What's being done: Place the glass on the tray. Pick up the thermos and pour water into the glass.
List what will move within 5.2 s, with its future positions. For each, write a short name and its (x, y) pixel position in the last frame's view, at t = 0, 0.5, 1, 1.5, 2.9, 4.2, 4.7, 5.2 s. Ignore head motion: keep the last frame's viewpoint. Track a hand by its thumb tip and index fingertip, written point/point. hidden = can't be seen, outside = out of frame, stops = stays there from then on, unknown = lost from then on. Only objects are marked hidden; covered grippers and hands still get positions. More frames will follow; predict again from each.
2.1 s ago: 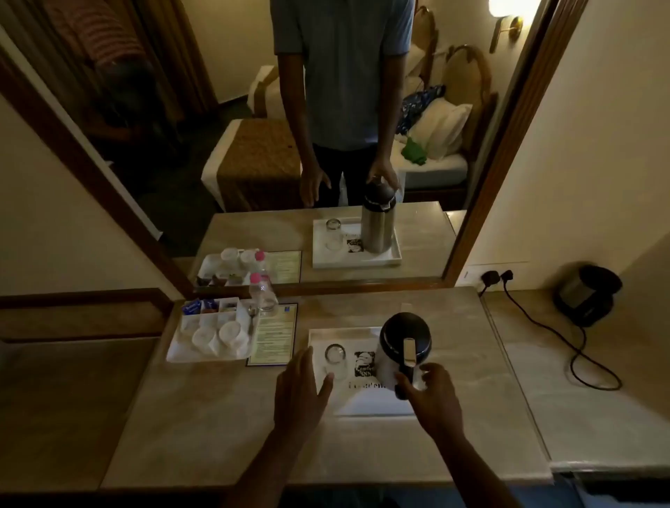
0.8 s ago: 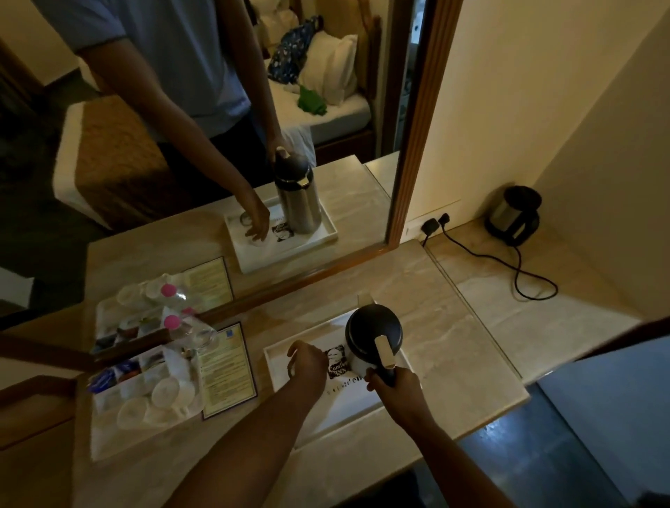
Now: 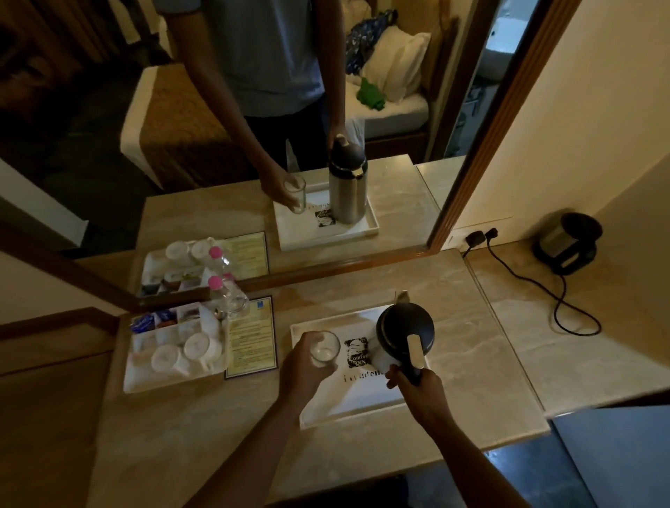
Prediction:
steel thermos with black lid: (400, 339) (400, 339) (401, 338) (393, 355) (373, 382) stops
left hand: (340, 366)/(322, 339) (340, 378)/(321, 349) (336, 387)/(305, 350) (320, 421)/(298, 393) (314, 436)/(303, 407) (309, 423)/(290, 394) stops
right hand: (395, 370)/(390, 387) (396, 366)/(396, 386) (408, 368)/(411, 387) (422, 379)/(432, 399) (394, 350)/(408, 379) (375, 349)/(397, 378) (377, 349)/(394, 377) (372, 348)/(391, 373)

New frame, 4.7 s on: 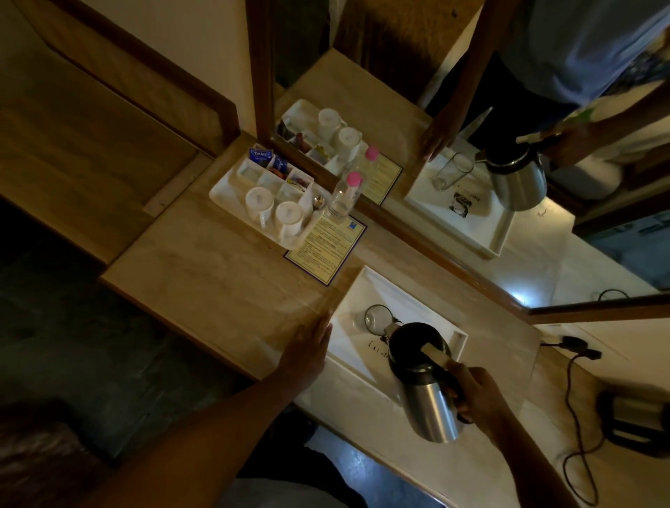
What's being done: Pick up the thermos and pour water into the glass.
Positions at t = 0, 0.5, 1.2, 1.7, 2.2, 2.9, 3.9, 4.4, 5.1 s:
right hand: (447, 361)/(447, 397) (444, 356)/(444, 390) (430, 335)/(445, 375) (427, 331)/(442, 369) (431, 333)/(443, 370) (434, 334)/(444, 372) (438, 333)/(447, 371) (435, 329)/(444, 365) (429, 327)/(442, 364)

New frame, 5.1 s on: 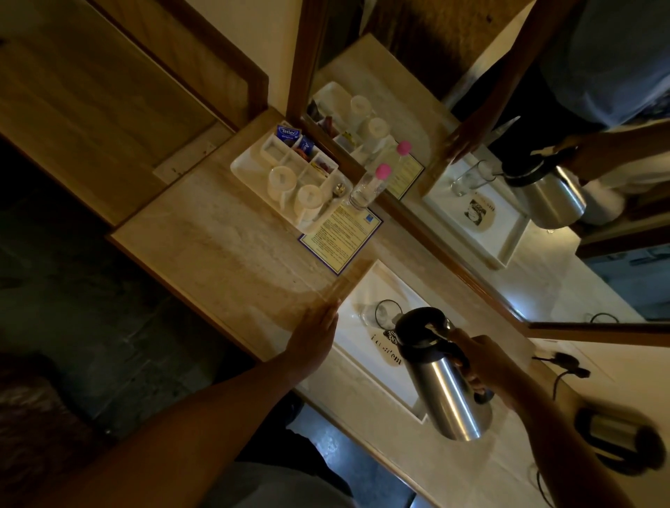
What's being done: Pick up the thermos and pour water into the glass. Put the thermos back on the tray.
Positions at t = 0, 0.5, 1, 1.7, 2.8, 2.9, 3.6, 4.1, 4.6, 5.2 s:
steel thermos with black lid: (440, 374) (439, 374) (440, 374) (443, 376) (443, 376) (442, 376) (440, 376) (441, 369) (459, 363) (465, 354)
right hand: (445, 329)/(453, 366) (445, 328)/(454, 365) (447, 328)/(456, 365) (449, 331)/(454, 367) (449, 330)/(457, 366) (450, 330)/(458, 366) (450, 327)/(458, 366) (476, 353)/(480, 388) (512, 388)/(488, 403) (488, 393)/(474, 403)

